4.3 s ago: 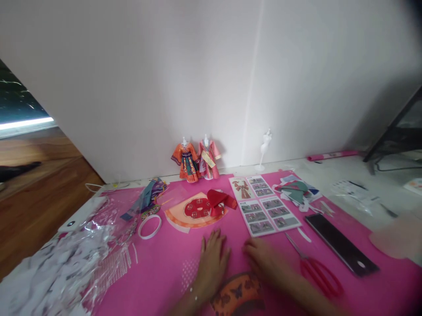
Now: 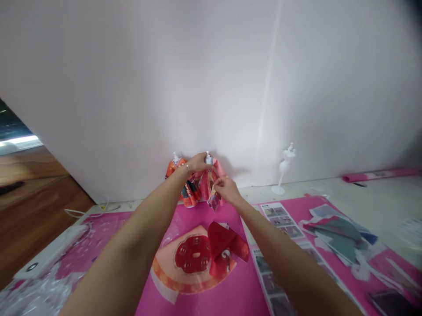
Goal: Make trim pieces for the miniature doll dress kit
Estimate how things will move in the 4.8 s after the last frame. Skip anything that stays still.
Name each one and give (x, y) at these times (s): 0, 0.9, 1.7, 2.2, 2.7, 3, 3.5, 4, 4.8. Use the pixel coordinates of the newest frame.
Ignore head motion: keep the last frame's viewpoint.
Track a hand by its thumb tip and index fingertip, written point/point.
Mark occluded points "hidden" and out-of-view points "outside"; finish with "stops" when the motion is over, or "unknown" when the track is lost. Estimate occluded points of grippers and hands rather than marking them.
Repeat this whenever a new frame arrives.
miniature mannequin in pink dress: (212, 182) (217, 180) outside outside outside outside outside outside outside
left hand: (214, 164)/(212, 162) (218, 159)/(213, 158) (227, 285)/(216, 281) outside outside outside outside outside outside
right hand: (212, 184)/(215, 186) (221, 186)/(220, 187) outside outside outside outside outside outside outside

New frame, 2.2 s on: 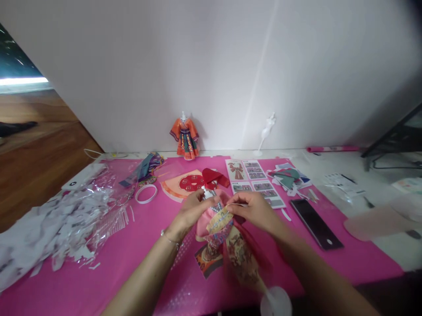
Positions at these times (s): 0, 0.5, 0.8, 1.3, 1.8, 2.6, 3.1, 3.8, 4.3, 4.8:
miniature mannequin in pink dress: (228, 237) (226, 244) (225, 246) (227, 252) (227, 254) (230, 250) (231, 251) (232, 248) (233, 247) (232, 243)
purple patterned trim piece with white back: hidden (220, 244) (220, 247) (225, 252) (226, 253) (230, 255) (232, 258) (232, 253) (228, 249) (229, 247)
left hand: (219, 197)/(214, 199) (224, 204)/(218, 204) (227, 207)/(220, 207) (235, 213)/(230, 210) (235, 213)/(231, 207) (218, 231)/(215, 244) (223, 235)/(219, 240) (224, 231)/(218, 235) (228, 227)/(219, 226) (230, 226)/(223, 226)
right hand: (229, 208)/(227, 208) (231, 213)/(231, 217) (232, 222)/(231, 222) (234, 228)/(232, 222) (233, 229)/(235, 226) (238, 230)/(238, 227) (239, 234)/(239, 229) (241, 233)/(244, 228) (239, 229)/(245, 226) (239, 227)/(244, 224)

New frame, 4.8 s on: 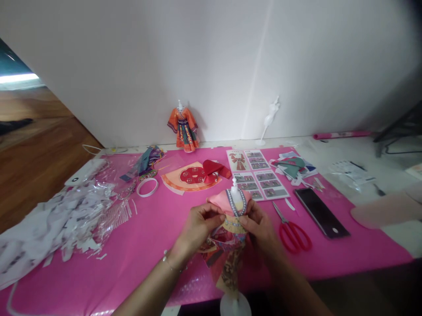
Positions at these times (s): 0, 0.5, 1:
miniature mannequin in pink dress: (233, 234) (232, 231) (223, 228)
left hand: (230, 218)/(223, 217) (229, 215)/(224, 217) (223, 222)/(220, 209)
right hand: (239, 219)/(245, 215) (235, 215)/(244, 211) (220, 214)/(232, 209)

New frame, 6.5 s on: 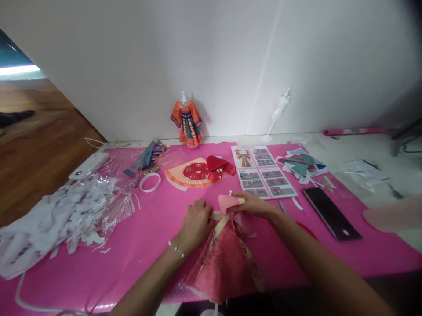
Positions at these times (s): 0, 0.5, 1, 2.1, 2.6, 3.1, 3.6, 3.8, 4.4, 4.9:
miniature mannequin in pink dress: (224, 246) (227, 249) (254, 251) (231, 247) (222, 239) (219, 233) (222, 237) stops
purple patterned trim piece with white back: hidden (189, 216) (196, 221) hidden hidden hidden hidden hidden hidden hidden
left hand: (212, 218)/(213, 220) (182, 210)/(185, 211) (191, 208)/(201, 206) (232, 225)/(228, 208) (218, 217)/(217, 217) (219, 216)/(215, 215) (220, 211)/(219, 211) (215, 209)/(214, 209) (214, 212)/(214, 217) (225, 219)/(228, 219)
right hand: (227, 212)/(226, 206) (230, 213)/(226, 198) (257, 220)/(248, 199) (223, 209)/(229, 205) (240, 194)/(232, 183) (232, 216)/(225, 215) (231, 216)/(234, 222) (232, 215)/(234, 220) (231, 213)/(230, 213) (229, 212)/(227, 214)

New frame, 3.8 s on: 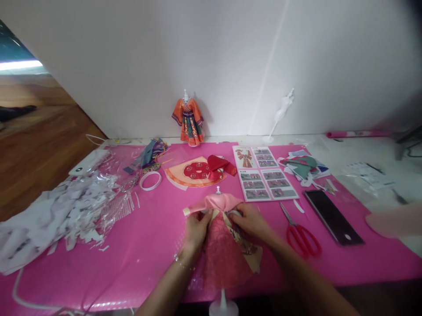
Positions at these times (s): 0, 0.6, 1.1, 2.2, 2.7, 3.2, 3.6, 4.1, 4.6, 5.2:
left hand: (214, 210)/(214, 209) (214, 213)/(214, 217) (224, 220)/(228, 219) (218, 213)/(219, 218) (215, 209)/(214, 212) (211, 209)/(211, 211) (212, 208)/(211, 211) (212, 209)/(213, 211) (214, 210)/(216, 211) (217, 214)/(221, 217)
right hand: (232, 215)/(233, 221) (231, 214)/(230, 214) (229, 213)/(227, 215) (229, 208)/(229, 206) (223, 216)/(219, 210) (223, 218)/(218, 209) (224, 210)/(219, 210) (219, 212)/(216, 208) (219, 215)/(219, 213) (221, 218)/(215, 206)

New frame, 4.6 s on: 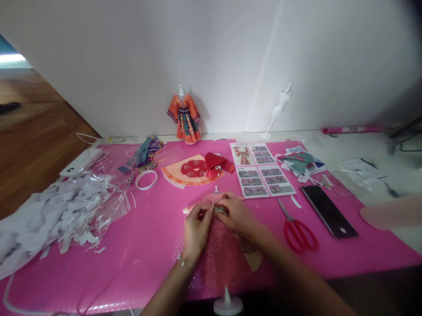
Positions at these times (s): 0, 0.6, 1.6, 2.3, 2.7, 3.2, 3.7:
left hand: (212, 208)/(214, 209) (215, 213)/(220, 215) (223, 222)/(227, 220) (209, 213)/(208, 218) (210, 209)/(207, 216) stops
right hand: (217, 213)/(217, 211) (219, 216)/(213, 204) (233, 219)/(226, 209) (225, 209)/(225, 216) (216, 208)/(220, 214) (214, 208)/(221, 215) (216, 209)/(224, 220)

